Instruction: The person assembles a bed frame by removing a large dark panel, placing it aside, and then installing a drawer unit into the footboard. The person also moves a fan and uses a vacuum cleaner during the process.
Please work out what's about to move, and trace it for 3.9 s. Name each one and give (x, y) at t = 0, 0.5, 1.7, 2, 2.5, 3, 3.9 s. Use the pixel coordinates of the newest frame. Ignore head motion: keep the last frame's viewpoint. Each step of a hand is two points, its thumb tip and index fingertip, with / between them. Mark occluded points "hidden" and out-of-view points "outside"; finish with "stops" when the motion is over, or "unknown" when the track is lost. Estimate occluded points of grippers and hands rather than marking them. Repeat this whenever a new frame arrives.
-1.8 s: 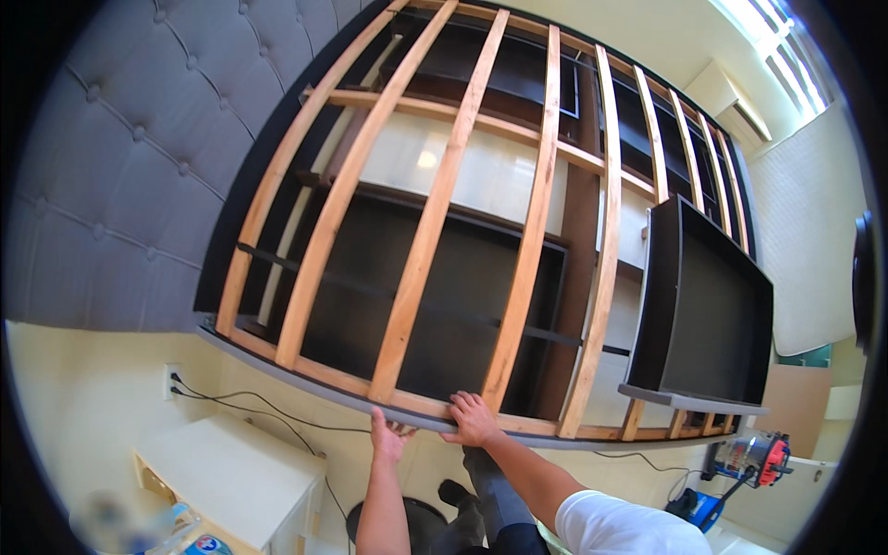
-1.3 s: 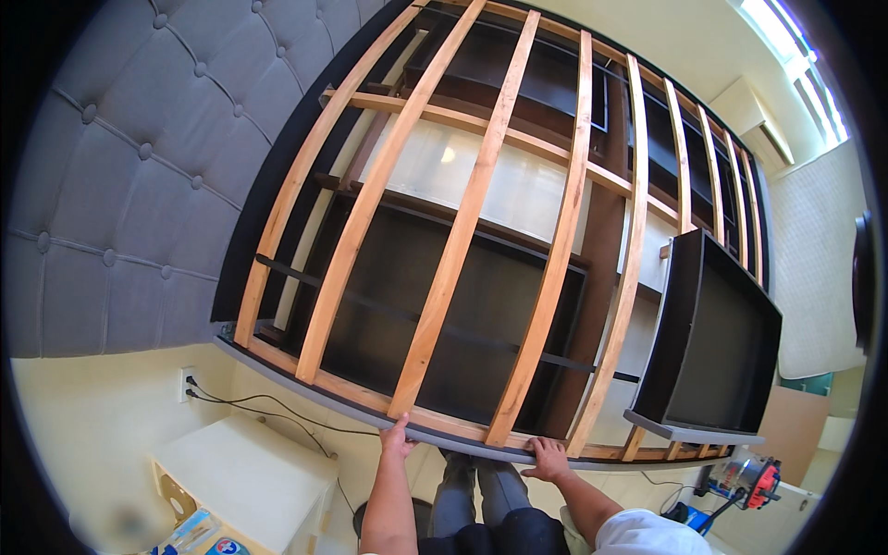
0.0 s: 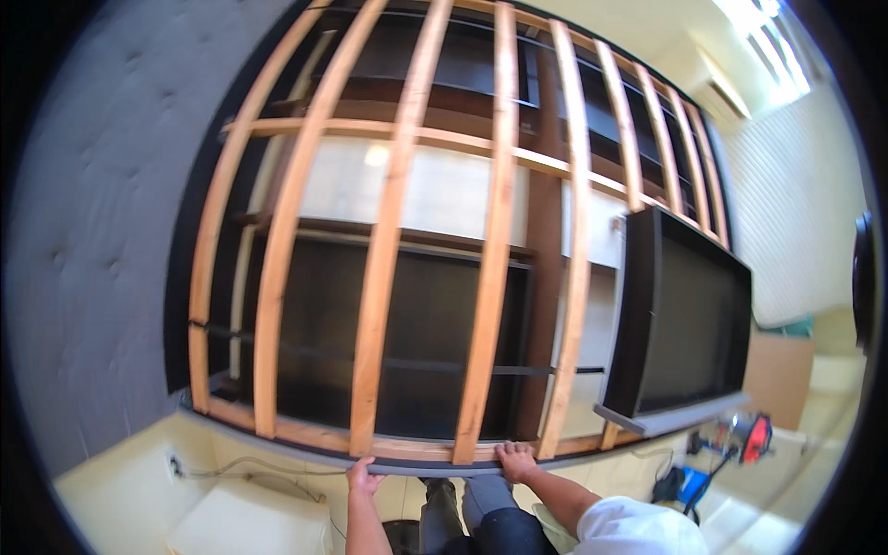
gray bed frame with wooden slats: (479, 215) (495, 211) (510, 223) (512, 224) (507, 223) (513, 242) (502, 239)
left hand: (373, 460)/(369, 453) (366, 453)/(366, 449) (443, 459)/(439, 438) (440, 456)/(439, 439) (439, 461)/(439, 441) (443, 458)/(442, 438) (453, 455)/(452, 442)

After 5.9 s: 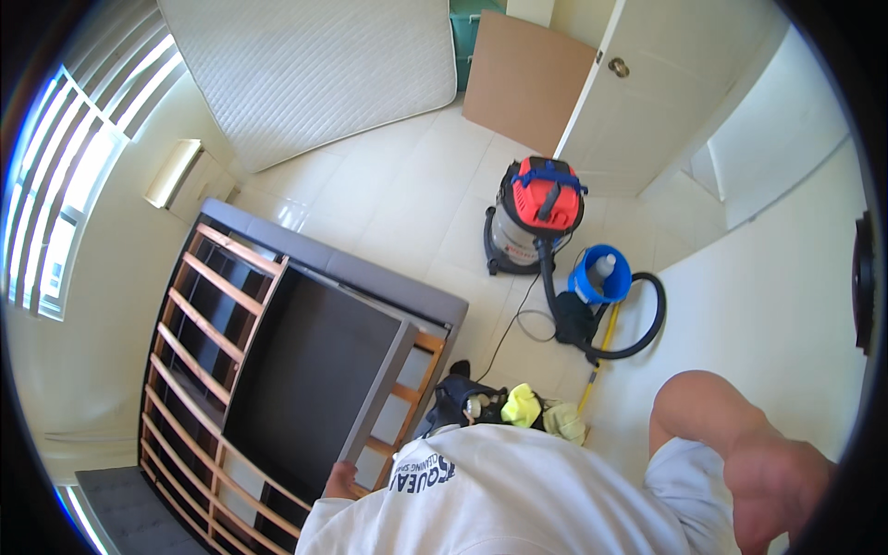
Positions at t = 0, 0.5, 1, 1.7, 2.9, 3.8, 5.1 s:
left hand: (350, 467)/(349, 462) (354, 293)/(351, 284) (378, 335)/(376, 332) (285, 228)/(282, 226) (174, 199)/(174, 200) (170, 212)/(169, 222) (167, 206)/(168, 211)

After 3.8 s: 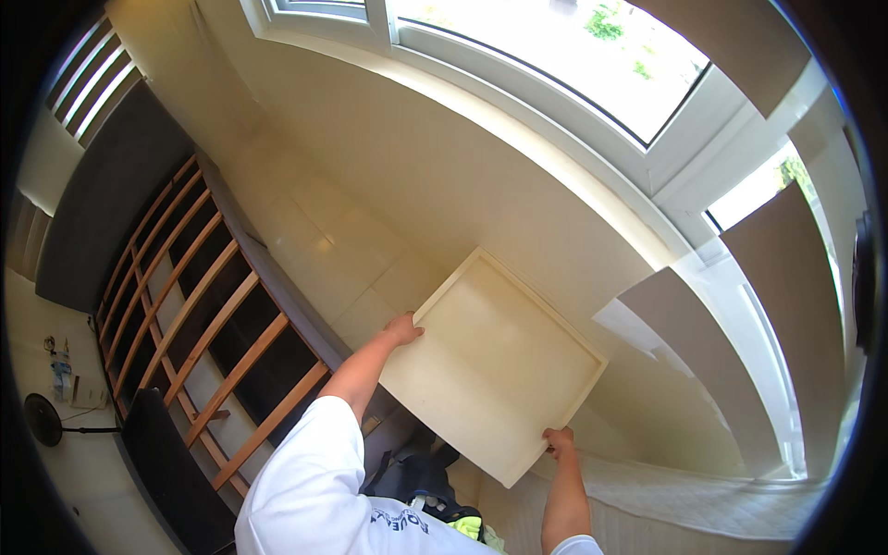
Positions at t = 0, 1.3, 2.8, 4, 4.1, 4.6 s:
left hand: (420, 329)/(409, 313) (436, 321)/(426, 319) (439, 319)/(431, 312) (435, 317)/(427, 304) (415, 314)/(409, 301) (412, 305)/(407, 296)
right hand: (545, 433)/(550, 429) (561, 438)/(565, 433) (560, 428)/(564, 424) (552, 418)/(554, 415) (545, 412)/(544, 411) (541, 413)/(540, 411)

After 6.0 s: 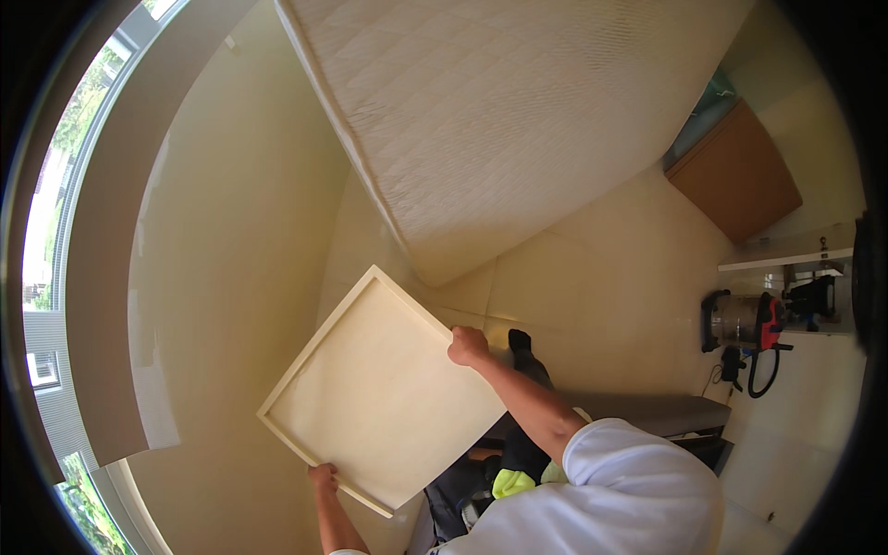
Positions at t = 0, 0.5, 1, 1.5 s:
left hand: (331, 469)/(321, 462) (303, 456)/(304, 459) (302, 450)/(300, 453) (305, 444)/(298, 444)
right hand: (456, 346)/(455, 341) (457, 358)/(457, 346) (466, 361)/(464, 349) (479, 363)/(476, 349)

